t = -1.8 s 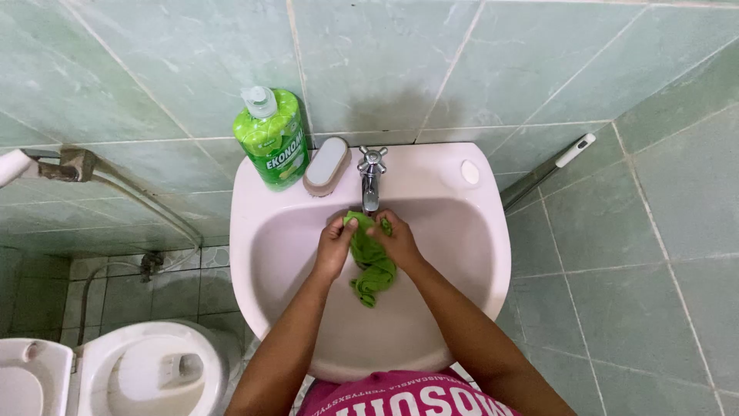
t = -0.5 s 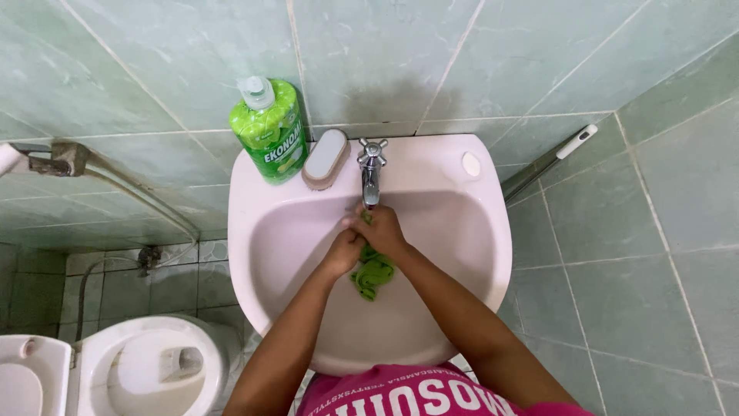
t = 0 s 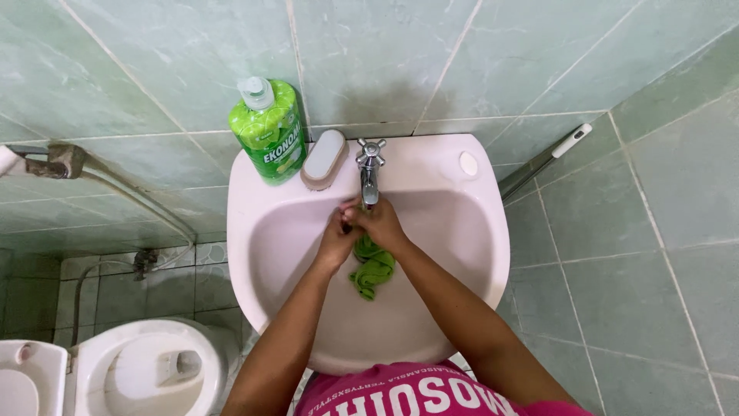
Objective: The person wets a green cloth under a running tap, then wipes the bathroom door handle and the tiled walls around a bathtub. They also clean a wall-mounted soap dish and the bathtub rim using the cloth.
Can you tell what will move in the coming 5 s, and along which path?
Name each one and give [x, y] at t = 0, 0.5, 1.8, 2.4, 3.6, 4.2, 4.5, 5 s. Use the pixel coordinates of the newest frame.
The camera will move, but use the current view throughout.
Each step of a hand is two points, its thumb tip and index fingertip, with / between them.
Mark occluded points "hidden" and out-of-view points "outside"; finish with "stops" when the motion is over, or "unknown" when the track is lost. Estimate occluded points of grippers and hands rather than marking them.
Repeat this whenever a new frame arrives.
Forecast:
green cloth: [372, 263] [370, 270] [360, 250] [357, 236] [386, 260] [377, 252] [383, 275] [382, 244]
left hand: [364, 229]/[357, 212] [373, 250]/[364, 219] [364, 239]/[348, 221] [376, 226]/[373, 230] [404, 277]/[365, 233] [387, 267]/[387, 258] [392, 288]/[399, 279] [385, 256]/[376, 241]
right hand: [339, 214]/[347, 208] [343, 206]/[352, 226] [368, 244]/[369, 230] [373, 265]/[362, 270] [380, 226]/[384, 238] [404, 270]/[381, 230] [390, 251]/[370, 244] [393, 252]/[388, 231]

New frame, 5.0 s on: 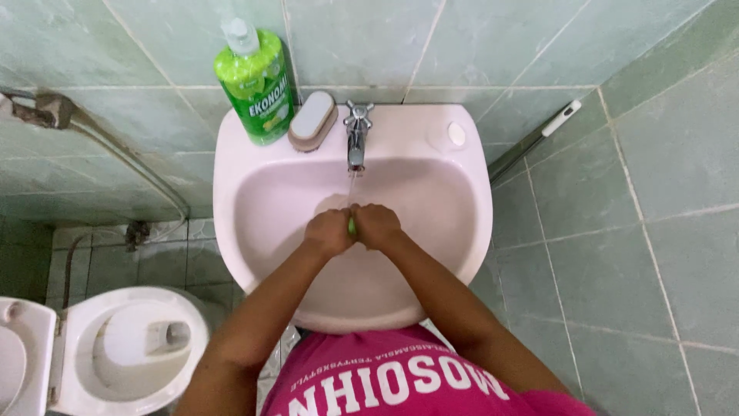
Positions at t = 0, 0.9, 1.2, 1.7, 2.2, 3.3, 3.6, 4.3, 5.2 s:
green cloth: [351, 226] [342, 216] [347, 246] [359, 222] [305, 201] [381, 150] [446, 111] [672, 310] [680, 289]
chrome cross tap handle: [358, 116] [358, 116] [358, 116] [358, 116] [337, 119] [417, 33] hidden hidden hidden
left hand: [354, 239]/[345, 224] [353, 232]/[349, 226] [363, 259]/[363, 255] [353, 229]/[350, 212] [317, 216]/[301, 194] [371, 167]/[379, 140] [445, 130]/[449, 106] [646, 323]/[681, 310] [675, 315]/[696, 307]
right hand: [363, 234]/[358, 214] [368, 235]/[355, 198] [349, 231]/[321, 225] [362, 229]/[367, 221] [343, 130]/[360, 115] [448, 187]/[447, 142] [493, 233]/[505, 225] outside outside

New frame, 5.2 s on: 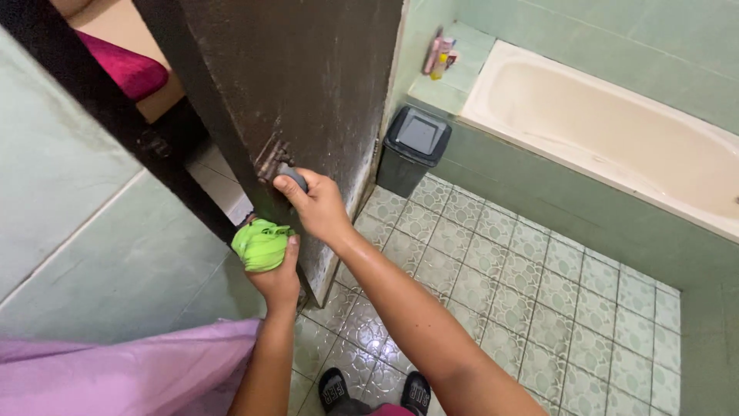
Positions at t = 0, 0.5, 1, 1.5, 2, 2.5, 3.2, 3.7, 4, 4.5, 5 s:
green cloth: [262, 245] [337, 264] [472, 289] [511, 300] [562, 263] [526, 314] [509, 354] [470, 390] [445, 382] [432, 385] [430, 357]
dark brown door with metal handle: [294, 116] [361, 115] [573, 242] stops
left hand: [295, 233]/[266, 225] [375, 271]/[346, 253] [493, 325]/[484, 273] [529, 334]/[512, 286] [570, 299]/[564, 257] [531, 327]/[537, 306] [502, 348]/[541, 355] [480, 382]/[526, 401] [460, 360]/[469, 383] [435, 367]/[413, 384] [421, 358]/[418, 365]
right hand: [275, 182]/[283, 196] [386, 194]/[378, 195] [547, 275]/[542, 275] [577, 342]/[573, 341] [594, 364]/[586, 360] [550, 372]/[547, 369] [492, 355]/[510, 376] [456, 396]/outside [428, 402]/outside [423, 355]/[447, 365] [419, 358]/[442, 368]

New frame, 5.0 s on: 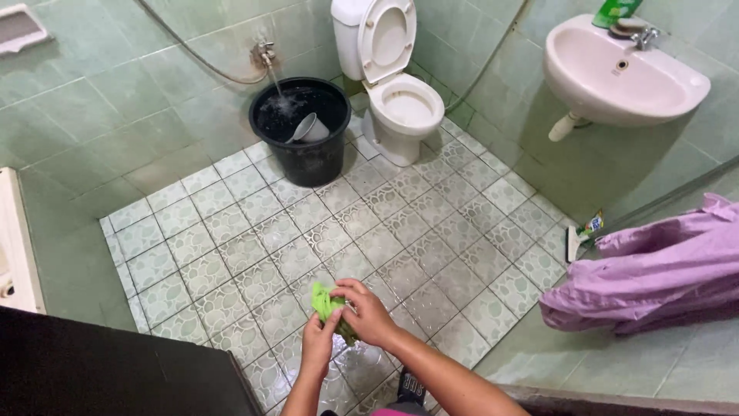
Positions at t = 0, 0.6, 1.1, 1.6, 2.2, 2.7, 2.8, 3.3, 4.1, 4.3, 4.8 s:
green cloth: [331, 310] [342, 290] [341, 275] [286, 267] [230, 269] [235, 244] [236, 240] [249, 244] [256, 191] [255, 197] [247, 198]
left hand: [336, 314]/[339, 311] [314, 291]/[321, 287] [301, 284]/[300, 283] [212, 288]/[217, 290] [153, 281]/[159, 281] [159, 283]/[163, 285] [163, 281]/[162, 282] [148, 282]/[149, 278] [242, 181]/[228, 173] [239, 175]/[240, 168] [208, 188]/[206, 179]
right hand: [346, 311]/[333, 297] [382, 260]/[373, 254] [379, 240]/[383, 231] [357, 218]/[359, 213] [288, 235]/[286, 214] [305, 192]/[306, 189] [308, 187]/[310, 184] [331, 183]/[333, 180] [257, 149]/[259, 151] [261, 131]/[251, 126] [293, 182]/[285, 168]

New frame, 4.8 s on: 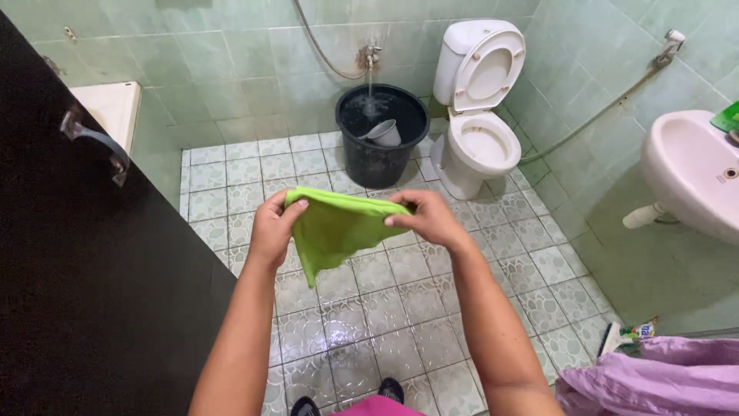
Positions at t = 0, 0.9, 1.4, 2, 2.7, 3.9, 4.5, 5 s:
green cloth: [339, 226] [355, 274] [335, 253] [356, 272] [294, 210] [66, 136] outside outside
left hand: [308, 204]/[308, 194] [370, 244]/[372, 238] [302, 227]/[340, 227] [385, 250]/[355, 234] [252, 189]/[257, 183] outside outside outside
right hand: [391, 226]/[388, 209] [366, 258]/[355, 203] [342, 327]/[333, 297] [388, 242]/[371, 231] [318, 193]/[302, 190] [76, 116]/[64, 129] outside outside

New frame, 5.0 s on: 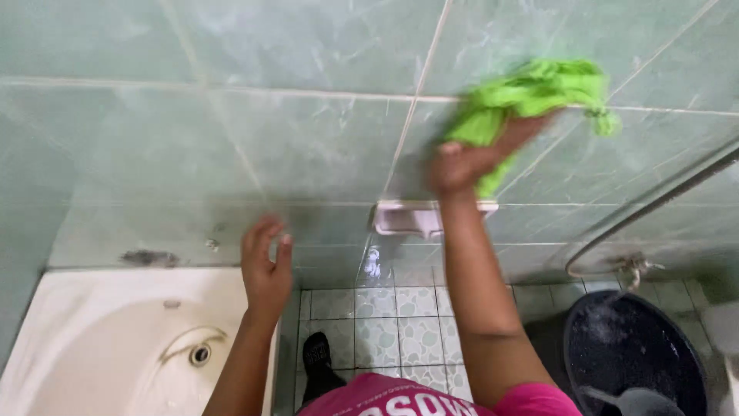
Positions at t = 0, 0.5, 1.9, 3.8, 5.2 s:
green cloth: [525, 110] [540, 169] [417, 80] outside [604, 152]
left hand: [288, 245]/[286, 227] [334, 199]/[303, 173] [380, 219]/[358, 183] [395, 205]/[375, 181] [392, 200]/[387, 172]
right hand: [436, 152]/[527, 121] [491, 172]/[524, 156] [406, 115]/[420, 101] outside [547, 154]/[599, 142]

